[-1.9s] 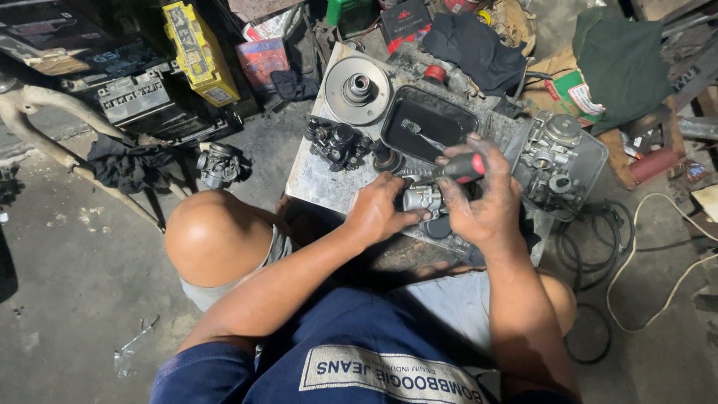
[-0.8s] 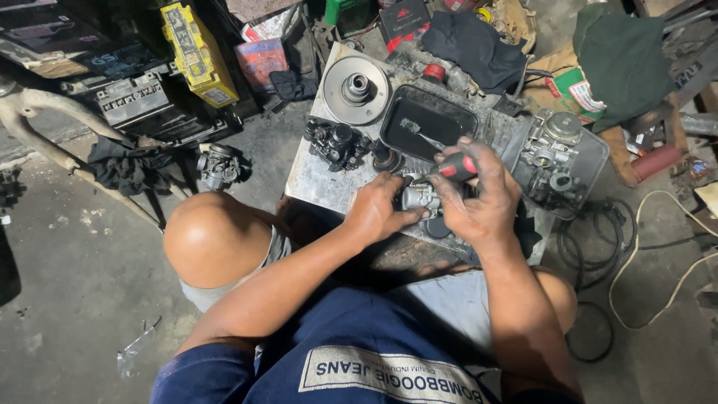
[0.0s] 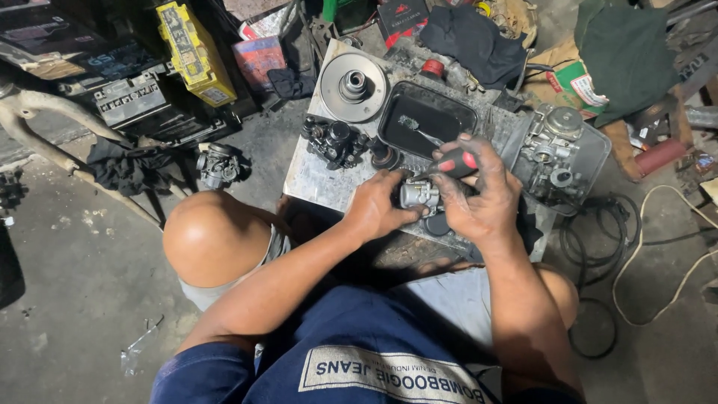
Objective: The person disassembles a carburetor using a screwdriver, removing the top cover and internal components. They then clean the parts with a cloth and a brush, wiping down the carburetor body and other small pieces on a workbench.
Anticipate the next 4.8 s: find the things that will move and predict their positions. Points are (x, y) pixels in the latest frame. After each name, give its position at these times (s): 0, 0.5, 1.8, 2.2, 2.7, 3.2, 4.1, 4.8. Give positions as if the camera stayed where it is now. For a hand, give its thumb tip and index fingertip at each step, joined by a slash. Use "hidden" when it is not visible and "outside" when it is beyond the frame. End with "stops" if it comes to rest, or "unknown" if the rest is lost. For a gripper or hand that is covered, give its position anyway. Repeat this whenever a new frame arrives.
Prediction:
red and black screwdriver: (451, 165) (450, 166) (448, 165) (448, 165) (486, 160) (512, 173) (486, 185) (483, 192)
right hand: (437, 170)/(462, 136) (442, 175)/(464, 139) (432, 172)/(461, 137) (434, 170)/(465, 134) (473, 160)/(566, 132) (498, 178)/(588, 153) (471, 192)/(508, 164) (467, 197)/(502, 176)

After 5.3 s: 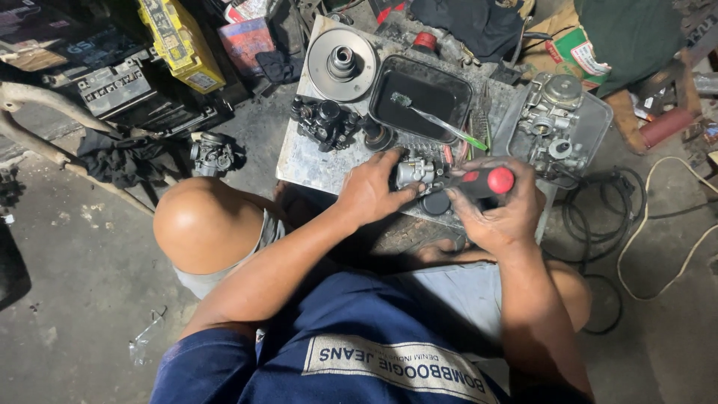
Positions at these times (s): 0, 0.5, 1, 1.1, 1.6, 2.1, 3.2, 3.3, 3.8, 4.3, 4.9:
red and black screwdriver: (471, 184) (469, 179) (472, 182) (471, 181) (479, 165) (526, 146) (500, 157) (493, 158) (490, 153) stops
left hand: (412, 191)/(400, 152) (416, 190)/(400, 153) (413, 186)/(397, 154) (412, 187)/(396, 153) (415, 188)/(400, 153) (429, 206)/(426, 149) (419, 204)/(420, 158) (418, 204)/(417, 156) (423, 179)/(406, 145) (411, 159)/(401, 143) (403, 165)/(400, 148)
right hand: (446, 188)/(490, 166) (452, 183)/(502, 150) (455, 185)/(509, 161) (456, 184)/(512, 160) (455, 174)/(494, 140) (502, 155)/(565, 128) (483, 178)/(515, 148) (476, 179)/(504, 148) (472, 183)/(492, 157) (455, 194)/(454, 159) (423, 195)/(447, 154)

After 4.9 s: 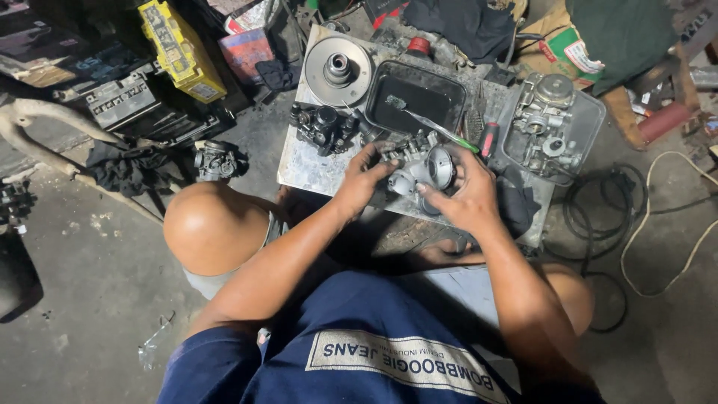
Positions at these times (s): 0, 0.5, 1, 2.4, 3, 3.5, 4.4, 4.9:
silver carburetor body: (418, 167) (404, 171) (400, 173) (405, 182) stops
black diaphragm slide with needle: (371, 131) (371, 131) (371, 131) (371, 131) (364, 137) (365, 139) (374, 137) (407, 143)
left hand: (401, 162)/(397, 146) (384, 174)/(374, 159) (381, 179)/(371, 162) (364, 177)/(362, 151) (355, 148)/(365, 134) (360, 150)/(368, 136) (369, 134)/(358, 129) (397, 140)/(391, 138)
right hand: (421, 191)/(444, 150) (409, 198)/(417, 152) (408, 200)/(408, 151) (439, 197)/(430, 154) (439, 183)/(437, 150) (436, 185)/(435, 154) (431, 169)/(426, 145) (414, 153)/(414, 129)

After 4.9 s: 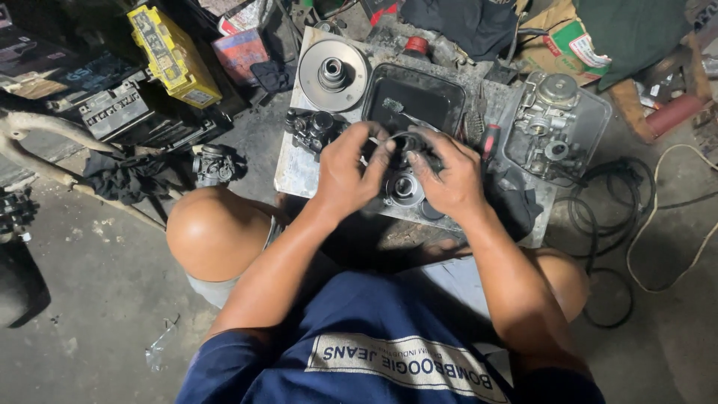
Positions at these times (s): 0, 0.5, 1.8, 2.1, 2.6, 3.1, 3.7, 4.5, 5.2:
black diaphragm slide with needle: (402, 147) (430, 138) (427, 140) (442, 159) (479, 216) (482, 217) (472, 209) (469, 188) (472, 184)
dark gray cloth: (515, 210) (515, 210) (515, 210) (509, 189) (505, 206) (510, 228) (504, 211) (503, 193) (508, 179)
left hand: (393, 142)/(387, 140) (400, 145)/(407, 138) (411, 154)/(413, 127) (427, 169)/(425, 144) (466, 228)/(471, 206) (467, 229)/(471, 207) (475, 218)/(481, 198) (467, 195)/(470, 180) (470, 197)/(470, 165)
right hand: (412, 154)/(411, 130) (457, 146)/(452, 136) (429, 163)/(428, 161) (494, 167)/(496, 160) (513, 222)/(514, 209) (524, 220)/(528, 208) (507, 216)/(510, 221) (489, 199)/(495, 204) (498, 181)/(494, 188)

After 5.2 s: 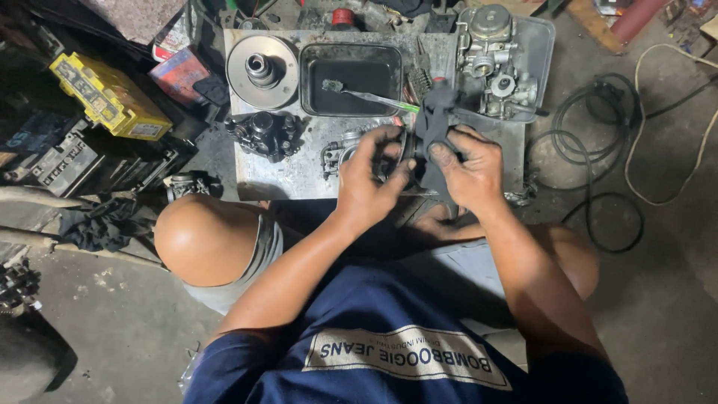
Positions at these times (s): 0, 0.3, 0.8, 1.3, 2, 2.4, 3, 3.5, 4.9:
black diaphragm slide with needle: (404, 149) (390, 151) (396, 149) (395, 148) (382, 154) (384, 161) (391, 160) (383, 161) (371, 147)
dark gray cloth: (435, 135) (418, 139) (424, 128) (429, 125) (423, 132) (423, 126) (424, 123) (436, 116) (409, 134)
left hand: (409, 163)/(395, 132) (397, 157)/(385, 131) (406, 163)/(391, 136) (406, 160)/(394, 134) (406, 175)/(391, 135) (404, 178)/(394, 145) (415, 180)/(389, 133) (408, 182)/(386, 146) (375, 159)/(363, 136)
right hand: (431, 138)/(433, 147) (411, 154)/(421, 149) (422, 134)/(426, 153) (428, 129)/(423, 144) (406, 157)/(410, 157) (421, 142)/(411, 132) (429, 120)/(415, 132) (437, 115)/(443, 113) (426, 147)/(405, 132)

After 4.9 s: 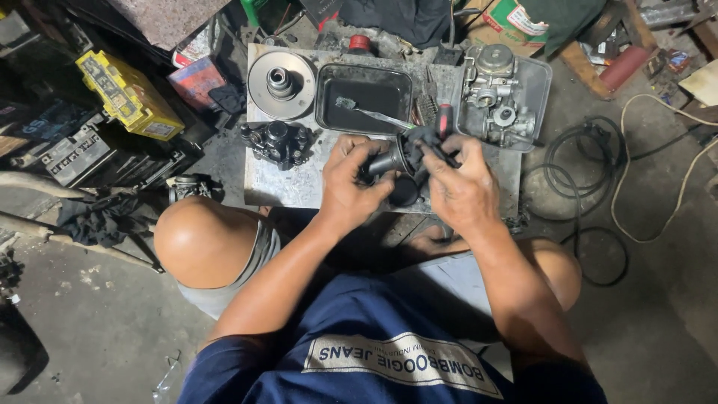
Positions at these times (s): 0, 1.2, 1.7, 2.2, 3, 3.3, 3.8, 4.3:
black diaphragm slide with needle: (389, 160) (410, 184) (407, 184) (395, 165) (386, 169) (374, 169) (375, 152) (383, 150)
dark gray cloth: (426, 151) (435, 184) (436, 180) (449, 178) (444, 154) (404, 174) stops
left hand: (392, 172)/(384, 150) (398, 193)/(408, 177) (401, 185)/(402, 171) (388, 178)/(388, 152) (393, 180)/(383, 158) (387, 174)/(378, 153) (376, 166)/(366, 144) (389, 175)/(379, 156)
right hand: (439, 166)/(420, 150) (402, 187)/(416, 161) (418, 186)/(418, 166) (442, 165)/(464, 141) (434, 146)/(445, 137) (394, 161)/(405, 150) (401, 166)/(401, 157) (402, 159)/(408, 151)

